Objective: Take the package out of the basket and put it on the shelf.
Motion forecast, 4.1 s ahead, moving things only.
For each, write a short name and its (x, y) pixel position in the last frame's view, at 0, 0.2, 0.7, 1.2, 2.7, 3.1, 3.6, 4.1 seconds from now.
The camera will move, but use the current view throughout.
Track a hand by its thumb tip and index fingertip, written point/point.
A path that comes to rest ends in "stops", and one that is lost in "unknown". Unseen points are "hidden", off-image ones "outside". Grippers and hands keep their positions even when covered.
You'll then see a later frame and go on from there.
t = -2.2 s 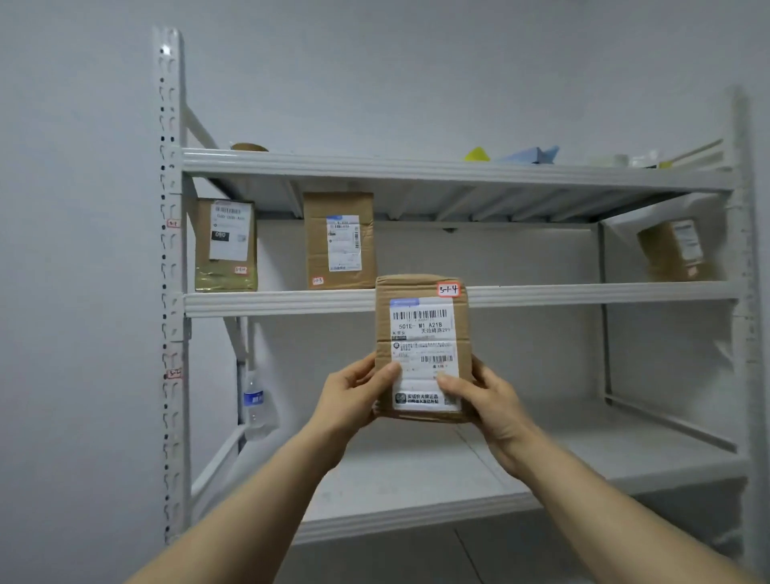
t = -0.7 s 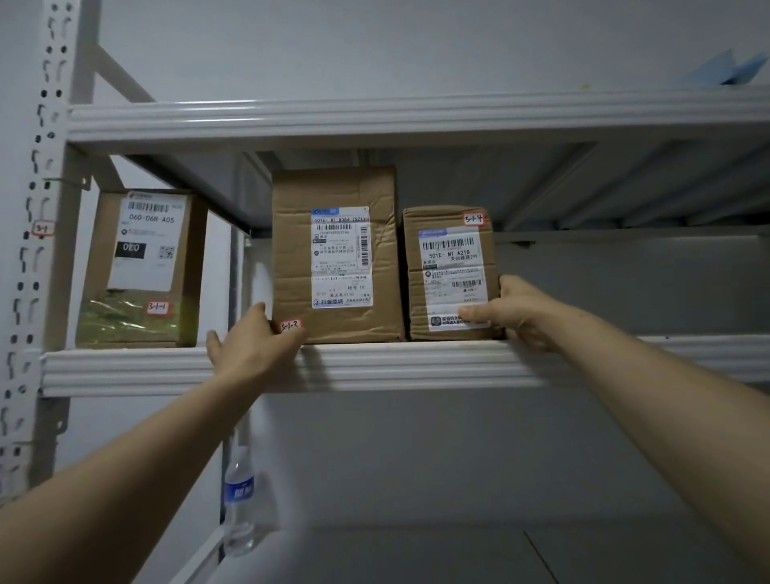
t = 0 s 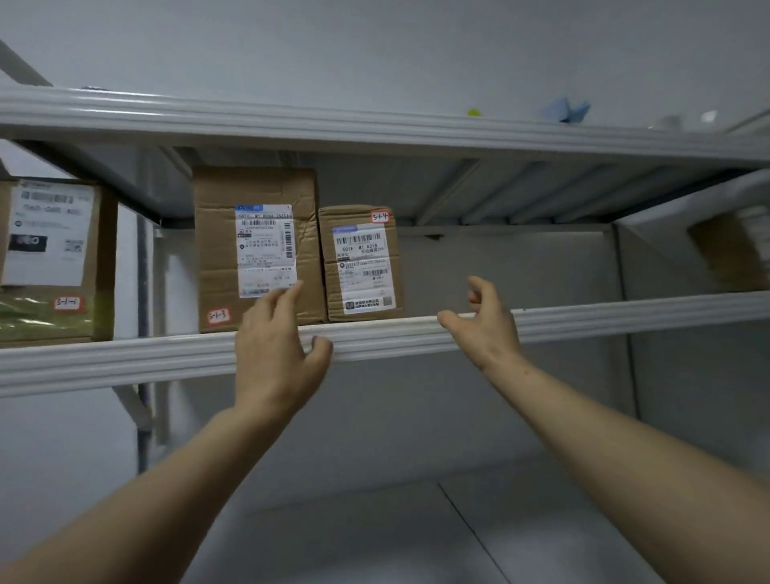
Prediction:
left hand: (321, 331)/(296, 279) (448, 434)/(437, 374) unknown
right hand: (438, 311)/(468, 277) (539, 414)/(572, 374) unknown

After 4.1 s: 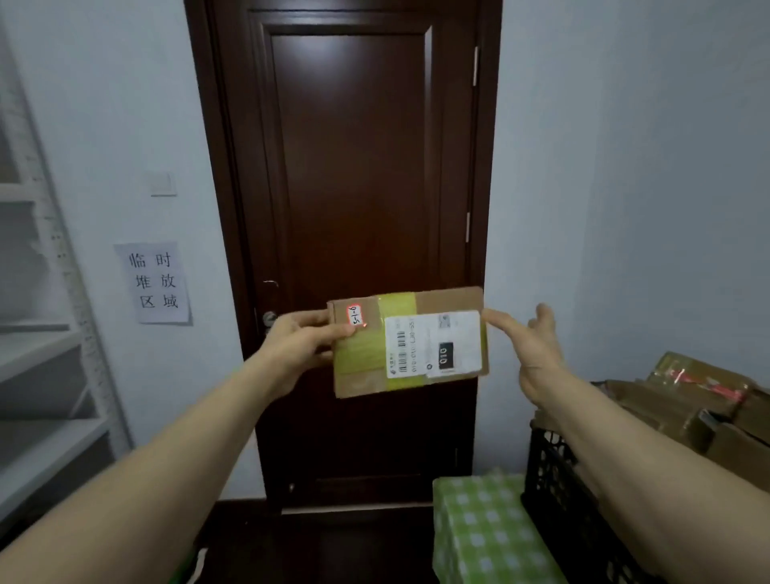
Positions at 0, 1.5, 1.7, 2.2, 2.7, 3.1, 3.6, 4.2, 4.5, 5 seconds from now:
flat cardboard box with yellow tape cross: (408, 342) (248, 327) (72, 341) outside outside outside outside outside outside outside
left hand: (356, 328)/(354, 316) (224, 374)/(228, 357) (55, 401)/(63, 375) outside outside outside outside outside outside outside
right hand: (479, 310)/(530, 303) (279, 361)/(283, 339) (139, 378)/(144, 350) outside outside outside outside outside outside outside

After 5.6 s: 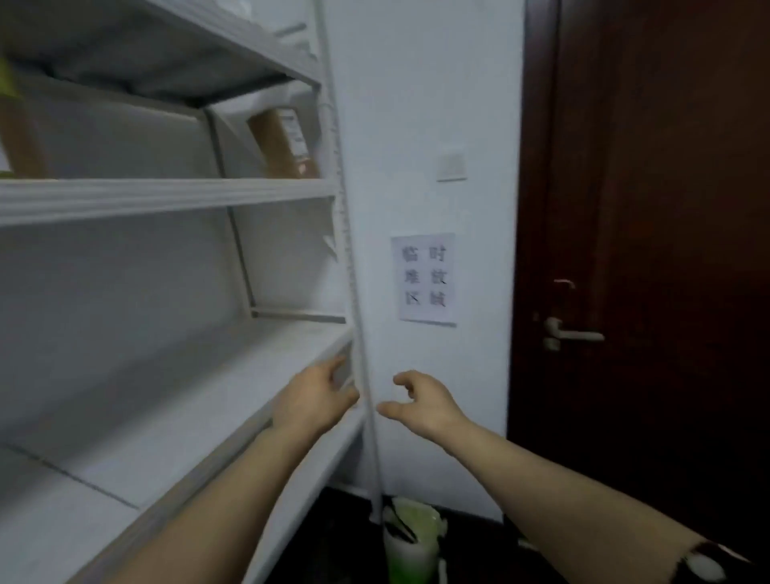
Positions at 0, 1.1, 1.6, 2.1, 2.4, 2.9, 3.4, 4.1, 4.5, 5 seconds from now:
cardboard box with blue check mark, labeled 3-1-7: hidden hidden hidden hidden hidden outside outside hidden outside (378, 184)

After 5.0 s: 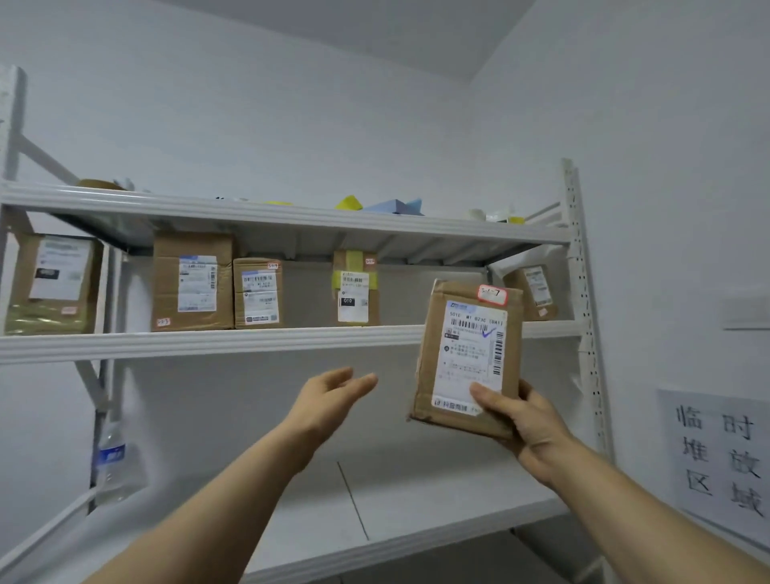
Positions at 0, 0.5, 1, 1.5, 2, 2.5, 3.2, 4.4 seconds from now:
cardboard box with blue check mark, labeled 3-1-7: (469, 358) (432, 304) (419, 286) (411, 294) (403, 296) stops
left hand: (377, 376)/(358, 367) (340, 324)/(330, 312) (339, 311)/(331, 302) (352, 320)/(344, 316) (354, 321)/(346, 319) (352, 310)/(339, 288) (640, 578)/(643, 557) unknown
right hand: (470, 395)/(476, 371) (434, 326)/(443, 311) (418, 303)/(424, 289) (408, 312)/(407, 307) (401, 315)/(401, 305) (420, 315)/(440, 299) outside unknown

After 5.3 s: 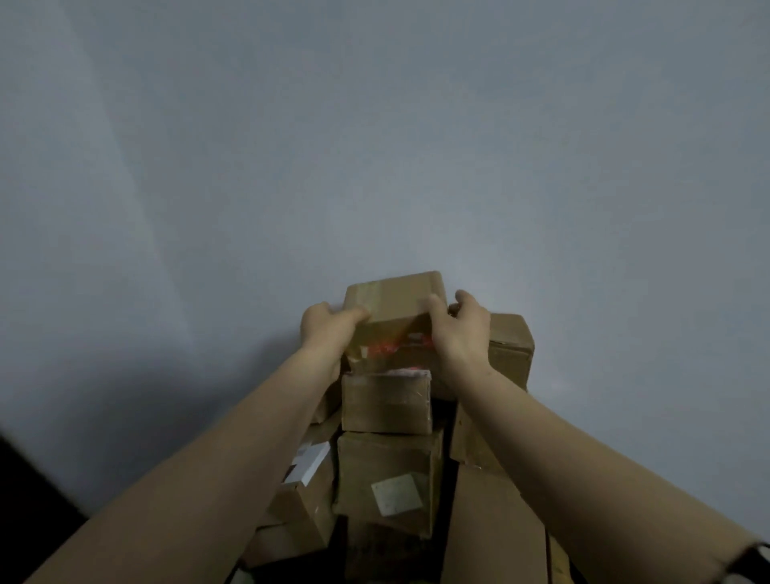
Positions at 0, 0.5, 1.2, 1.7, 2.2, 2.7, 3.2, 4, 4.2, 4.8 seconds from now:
cardboard box with red tape and yellowish label: (395, 320) (284, 464) hidden hidden hidden hidden hidden hidden hidden hidden
left hand: (366, 309)/(352, 314) (266, 529)/(123, 444) unknown
right hand: (432, 292)/(452, 294) (338, 449)/(371, 394) unknown

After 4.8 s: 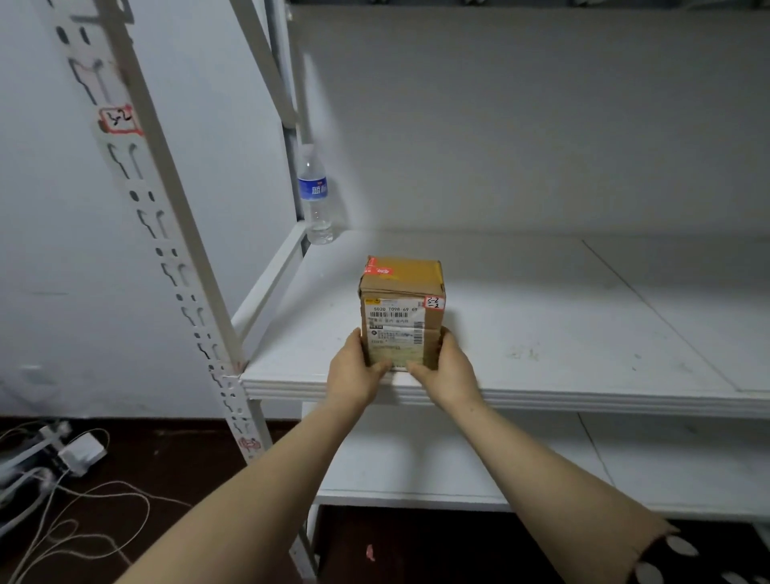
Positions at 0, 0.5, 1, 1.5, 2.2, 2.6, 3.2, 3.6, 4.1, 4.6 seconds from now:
left hand: (390, 363)/(374, 341) (486, 460)/(433, 391) unknown
right hand: (405, 365)/(425, 337) (563, 487)/(610, 447) unknown

